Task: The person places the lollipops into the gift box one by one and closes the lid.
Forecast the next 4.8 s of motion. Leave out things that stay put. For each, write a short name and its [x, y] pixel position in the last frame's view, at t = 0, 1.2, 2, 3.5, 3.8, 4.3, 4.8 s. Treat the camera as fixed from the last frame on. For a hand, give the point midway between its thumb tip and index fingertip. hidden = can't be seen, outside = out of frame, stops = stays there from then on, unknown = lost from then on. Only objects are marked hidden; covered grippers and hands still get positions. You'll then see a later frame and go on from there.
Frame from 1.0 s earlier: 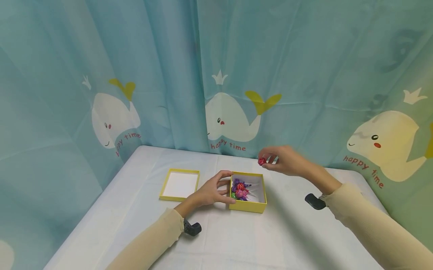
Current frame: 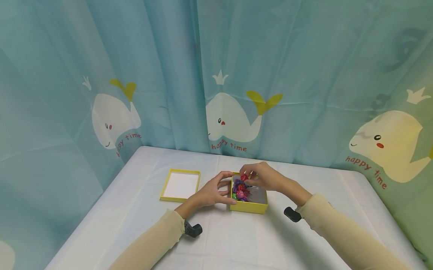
left hand: [235, 187] [235, 187] [235, 187] [235, 188] [235, 188] [235, 187] [221, 176]
right hand: [242, 181] [239, 182] [240, 183] [245, 179] [247, 174] [248, 174] [244, 174]

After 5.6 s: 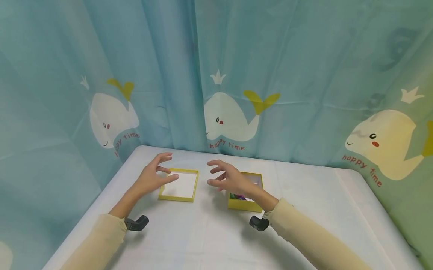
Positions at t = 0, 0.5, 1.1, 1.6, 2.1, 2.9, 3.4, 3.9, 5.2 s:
yellow gift box lid: [179, 184] [179, 184] [179, 185] [181, 178] [192, 163] [195, 161] [196, 159] [199, 161] [221, 172]
left hand: [175, 166] [168, 170] [170, 175] [171, 166] [178, 156] [179, 154] [180, 156] [183, 158] [205, 176]
right hand: [206, 174] [195, 176] [195, 180] [195, 174] [205, 161] [210, 158] [209, 156] [212, 161] [237, 176]

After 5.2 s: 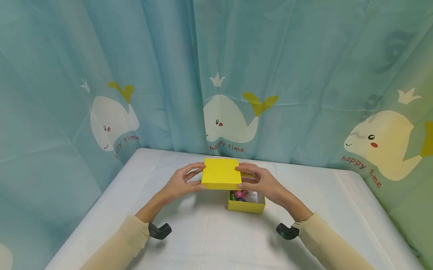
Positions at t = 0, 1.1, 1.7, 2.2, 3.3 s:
yellow gift box lid: [221, 173] [244, 184] [247, 186] stops
left hand: [205, 177] [228, 189] [232, 189] stops
right hand: [237, 177] [259, 190] [262, 192] [261, 194] [261, 195]

